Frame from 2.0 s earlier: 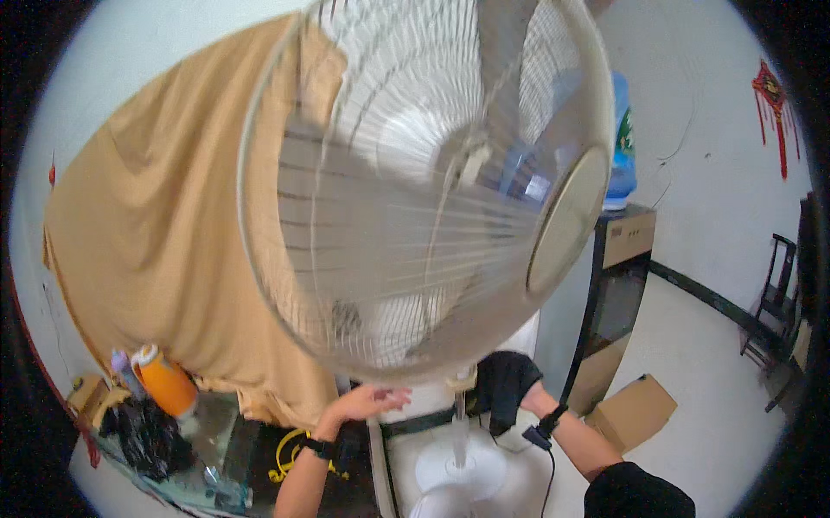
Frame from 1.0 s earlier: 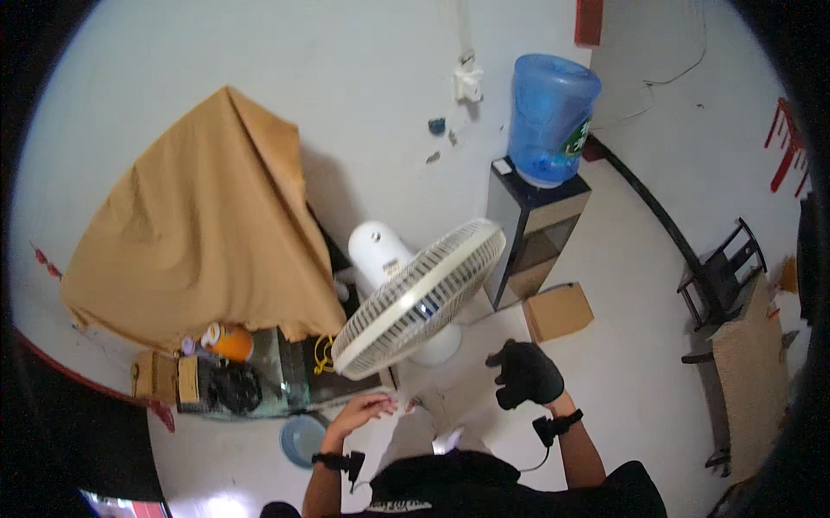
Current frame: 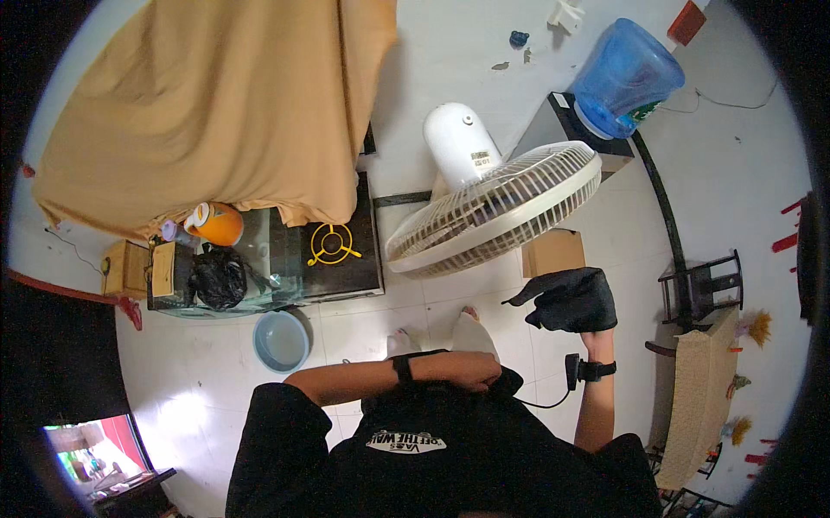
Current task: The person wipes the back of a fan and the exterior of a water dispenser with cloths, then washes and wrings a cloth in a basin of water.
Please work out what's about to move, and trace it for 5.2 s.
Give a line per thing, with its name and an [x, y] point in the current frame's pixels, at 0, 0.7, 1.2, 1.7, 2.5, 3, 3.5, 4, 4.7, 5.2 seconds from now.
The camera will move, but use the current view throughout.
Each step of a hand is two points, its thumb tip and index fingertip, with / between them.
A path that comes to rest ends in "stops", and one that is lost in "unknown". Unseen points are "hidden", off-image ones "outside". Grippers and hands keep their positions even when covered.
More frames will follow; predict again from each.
black and green cleaning cloth: [571, 299] [598, 223] [608, 180] [603, 121] [481, 80] [453, 90] [437, 110] [449, 108] [480, 81] [467, 120]
left hand: [480, 386]/[485, 379] [560, 343]/[555, 341] [540, 325]/[529, 323] [412, 318]/[419, 306] [413, 198]/[412, 174] [403, 140]/[386, 137] [371, 117]/[392, 128] [404, 119]/[410, 121] [395, 127]/[384, 104] [419, 119]/[422, 117]
right hand: [600, 291]/[588, 279] [611, 210]/[597, 201] [623, 170]/[609, 163] [628, 111]/[613, 106] [496, 114]/[448, 89] [455, 109]/[426, 109] [471, 127]/[445, 103] [462, 127]/[439, 118] [492, 113]/[463, 105] [432, 133]/[409, 127]

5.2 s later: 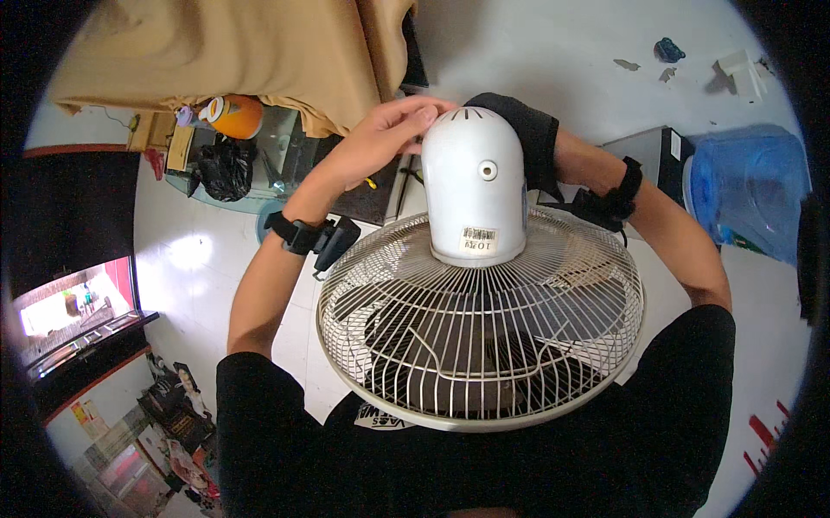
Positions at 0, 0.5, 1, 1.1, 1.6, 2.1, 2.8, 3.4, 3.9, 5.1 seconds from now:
black and green cleaning cloth: [527, 133] [565, 162] [541, 183] [551, 181] [561, 183] [656, 98] [394, 93] [391, 200] [405, 194] [465, 104]
left hand: [441, 120]/[456, 107] [439, 163]/[448, 164] [459, 187]/[466, 181] [463, 186]/[470, 180] [466, 189]/[476, 182] [433, 48]/[455, 60] [306, 142]/[283, 88] [384, 164]/[382, 123] [407, 176]/[418, 129] [440, 159]/[465, 120]
right hand: [460, 137]/[441, 105] [567, 161]/[549, 136] [530, 210]/[502, 185] [534, 193]/[510, 173] [553, 226]/[518, 181] [663, 171]/[622, 121] [581, 50]/[512, 39] [526, 208]/[517, 177] [535, 223]/[502, 182] [527, 217]/[503, 197]

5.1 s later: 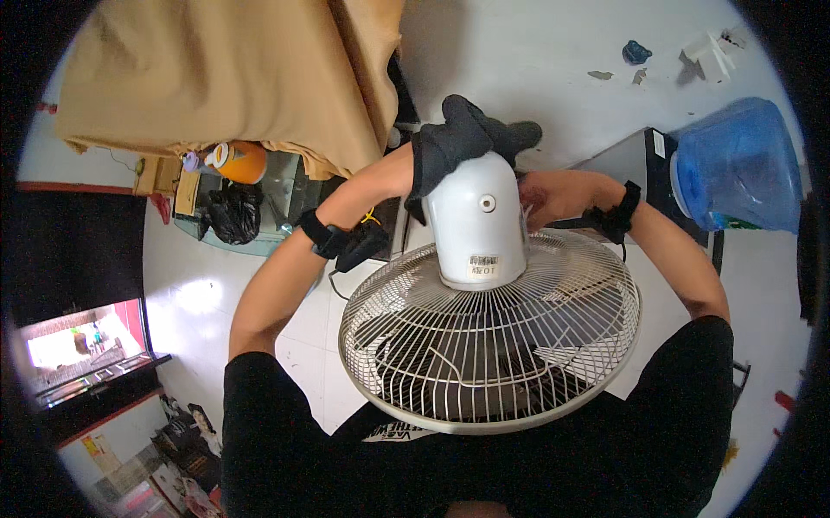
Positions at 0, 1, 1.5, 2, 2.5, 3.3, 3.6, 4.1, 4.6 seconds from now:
black and green cleaning cloth: [460, 139] [289, 237] [346, 276] [405, 313] [418, 306] [526, 267] [573, 248] [613, 284] [601, 312]
left hand: [443, 191]/[462, 154] [290, 216]/[281, 197] [342, 301]/[333, 285] [380, 303]/[369, 286] [381, 284]/[393, 262] [544, 250]/[539, 232] [574, 259]/[565, 242] [624, 282]/[619, 258] [567, 300]/[571, 289]
right hand: [527, 235]/[503, 220] [652, 277]/[652, 289] [609, 322]/[607, 325] [597, 327]/[595, 319] [582, 298]/[615, 233] [578, 307]/[589, 249] [584, 291]/[588, 239] [626, 255]/[594, 259] [660, 306]/[646, 301]

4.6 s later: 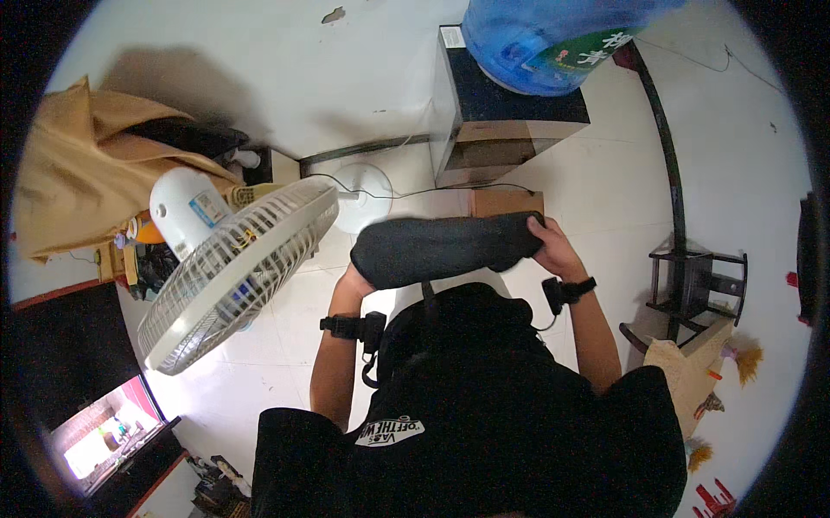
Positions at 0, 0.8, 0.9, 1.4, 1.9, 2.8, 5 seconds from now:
black and green cleaning cloth: [445, 249] [496, 266] [503, 270] [546, 232] [532, 205] [499, 114] [467, 87]
left hand: [394, 248]/[404, 235] [427, 252]/[442, 256] [446, 253]/[451, 252] [474, 259]/[489, 253] [466, 210]/[478, 203] [498, 119]/[479, 90] [464, 81]/[454, 59]
right hand: [530, 215]/[513, 217] [562, 253]/[550, 241] [564, 255]/[553, 244] [604, 211]/[602, 218] [590, 186]/[577, 183] [525, 127]/[530, 110] [482, 135]/[479, 115]

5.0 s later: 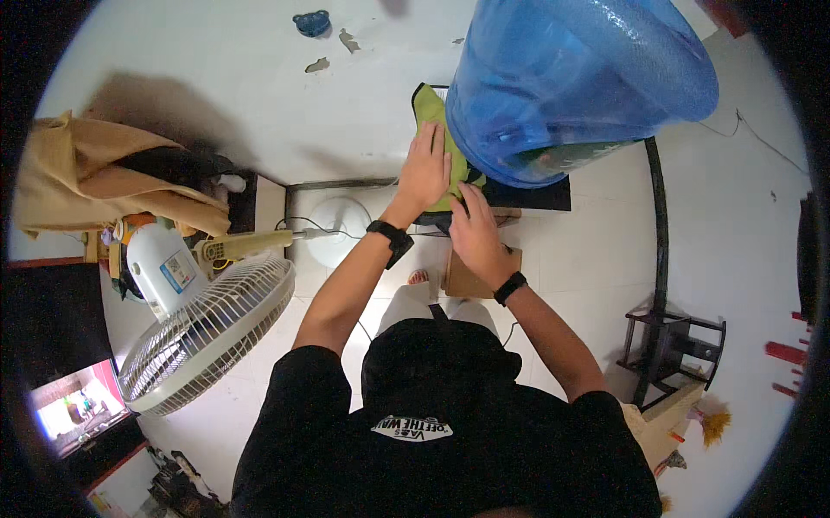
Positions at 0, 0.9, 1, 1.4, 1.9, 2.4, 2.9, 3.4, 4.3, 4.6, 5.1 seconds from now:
black and green cleaning cloth: [450, 158] [447, 162] [454, 176] [485, 196] [531, 192] [548, 193] [554, 178] [548, 203] [485, 221] [478, 309] [419, 388]
left hand: [448, 149]/[441, 123] [439, 160]/[434, 127] [445, 174]/[435, 142] [509, 203]/[495, 184] [542, 209]/[545, 180] [546, 213]/[545, 179] [566, 207]/[552, 163] [540, 225]/[545, 191] [480, 238]/[484, 218] [462, 304]/[464, 287] [389, 395]/[394, 381]
right hand: [457, 213]/[457, 192] [436, 221]/[455, 185] [454, 229]/[467, 196] [522, 212]/[525, 199] [558, 185]/[558, 178] [545, 148]/[542, 133] [540, 135]/[535, 125] [548, 154]/[548, 148] [512, 231]/[512, 227] [493, 280]/[483, 284] [413, 371]/[410, 364]

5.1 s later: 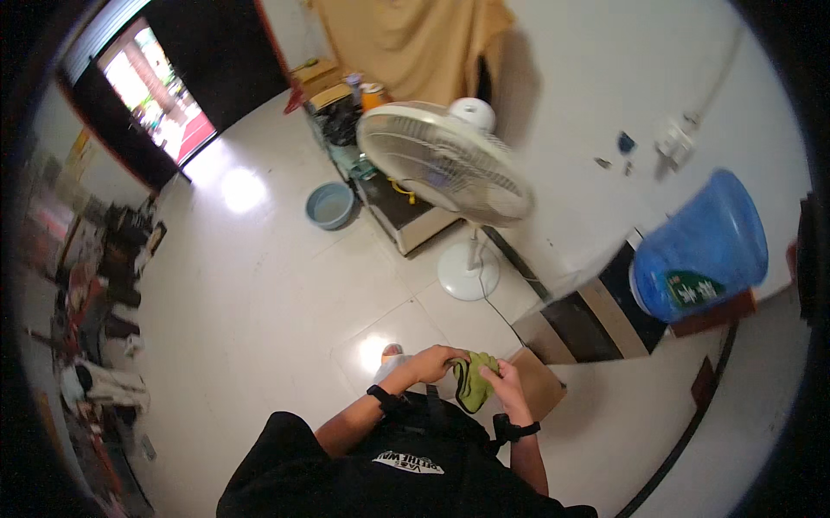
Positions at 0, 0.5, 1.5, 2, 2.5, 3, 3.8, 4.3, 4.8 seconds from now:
black and green cleaning cloth: [472, 379] [335, 309] [284, 202] [289, 195] [302, 195] [328, 201] [330, 206] [326, 200] [326, 200]
left hand: [453, 361]/[469, 355] [330, 318]/[343, 312] [278, 206]/[284, 210] [284, 204]/[288, 206] [300, 192]/[305, 197] [331, 198]/[335, 199] [331, 208]/[332, 209] [327, 189]/[330, 194] [320, 191]/[323, 195]
right hand: [483, 364]/[482, 361] [364, 323]/[368, 300] [306, 206]/[310, 214] [312, 192]/[306, 204] [318, 203]/[321, 207] [343, 207]/[347, 207] [343, 212]/[345, 212] [341, 212]/[343, 214] [354, 209]/[355, 211]

